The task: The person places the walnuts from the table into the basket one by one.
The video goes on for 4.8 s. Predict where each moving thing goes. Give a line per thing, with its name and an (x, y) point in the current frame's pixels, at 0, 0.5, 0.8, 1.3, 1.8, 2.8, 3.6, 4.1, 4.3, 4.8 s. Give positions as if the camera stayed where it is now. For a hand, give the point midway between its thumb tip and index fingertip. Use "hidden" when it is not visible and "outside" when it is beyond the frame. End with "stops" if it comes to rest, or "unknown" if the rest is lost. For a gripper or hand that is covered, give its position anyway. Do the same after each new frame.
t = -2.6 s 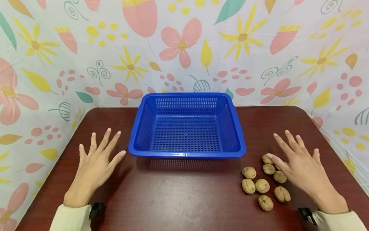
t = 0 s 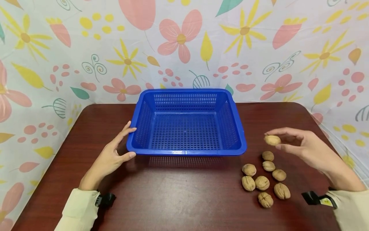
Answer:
walnut: (273, 140) (230, 115) (204, 110) (172, 117) (159, 131) (155, 141) stops
right hand: (277, 140) (234, 116) (209, 110) (177, 116) (164, 130) (160, 140) (168, 123) (211, 113) (236, 117) (279, 134)

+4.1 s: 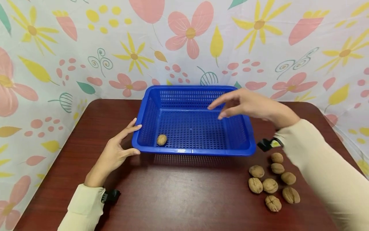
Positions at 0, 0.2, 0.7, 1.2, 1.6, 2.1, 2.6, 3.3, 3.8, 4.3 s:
walnut: (277, 158) (277, 158) (277, 158) (277, 158) (277, 158) (277, 158) (277, 158) (280, 145) (268, 126) (236, 114)
right hand: (220, 112) (246, 116) (291, 136) (292, 150) (286, 154) (284, 156) (284, 157) (287, 143) (274, 124) (240, 112)

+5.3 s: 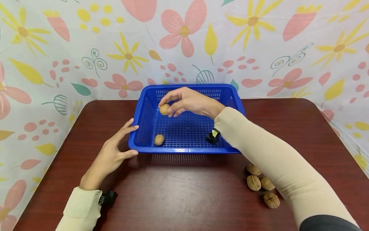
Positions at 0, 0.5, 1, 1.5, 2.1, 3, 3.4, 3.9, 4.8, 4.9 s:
walnut: (165, 110) (159, 117) (159, 125) stops
right hand: (170, 108) (163, 116) (164, 124) (165, 126) (164, 125) (221, 104) (269, 125) (288, 154) (280, 162) (279, 161)

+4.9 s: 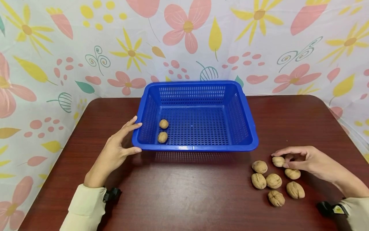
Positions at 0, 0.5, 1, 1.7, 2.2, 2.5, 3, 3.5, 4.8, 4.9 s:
walnut: (278, 161) (280, 152) (277, 129) (230, 104) (188, 98) (174, 98) (166, 107) (165, 112) stops
right hand: (285, 159) (286, 150) (283, 127) (234, 104) (193, 96) (179, 97) (171, 106) (170, 111) (199, 95) (211, 99)

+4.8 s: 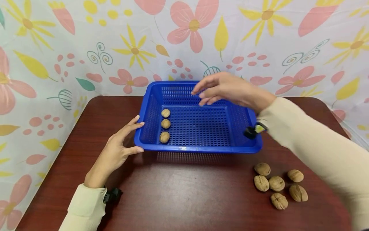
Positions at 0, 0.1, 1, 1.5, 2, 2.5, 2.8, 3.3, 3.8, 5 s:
walnut: (296, 176) (296, 176) (296, 176) (296, 176) (296, 176) (292, 171) (293, 165) (294, 134) (252, 99) (183, 113)
right hand: (203, 95) (215, 98) (308, 158) (310, 168) (301, 170) (298, 169) (299, 163) (300, 132) (257, 98) (187, 113)

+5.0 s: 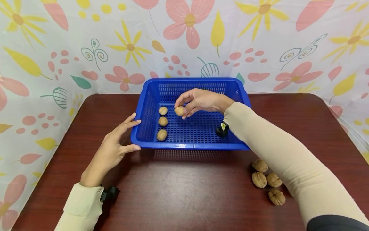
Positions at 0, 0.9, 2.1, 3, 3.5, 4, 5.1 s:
walnut: (180, 111) (180, 131) (178, 133) stops
walnut: (297, 190) (297, 190) (297, 190) (297, 190) (297, 190) (297, 190) (294, 153)
right hand: (185, 110) (184, 131) (184, 131) (208, 108) (292, 149) (306, 182) (298, 150)

